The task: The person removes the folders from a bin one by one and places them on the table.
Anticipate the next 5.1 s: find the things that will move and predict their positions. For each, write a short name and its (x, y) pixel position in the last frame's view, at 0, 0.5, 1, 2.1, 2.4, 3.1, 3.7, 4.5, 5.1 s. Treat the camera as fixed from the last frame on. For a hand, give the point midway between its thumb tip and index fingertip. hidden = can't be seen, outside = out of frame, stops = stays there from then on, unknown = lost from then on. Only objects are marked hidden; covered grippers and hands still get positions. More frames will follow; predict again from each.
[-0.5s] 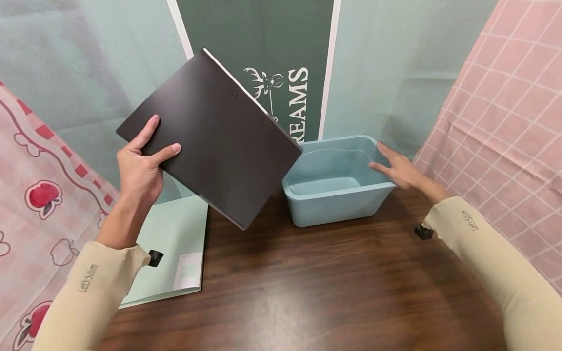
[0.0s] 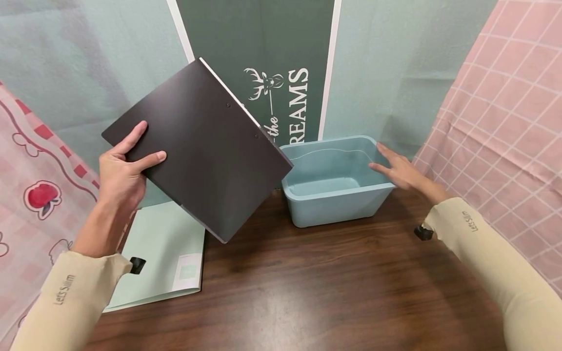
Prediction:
black folder: (202, 147) (198, 163) (198, 176) (229, 215) (232, 220) (239, 227) (243, 231) stops
left hand: (156, 137) (153, 145) (154, 152) (199, 181) (206, 187) (217, 193) (224, 200) (229, 204) (229, 204)

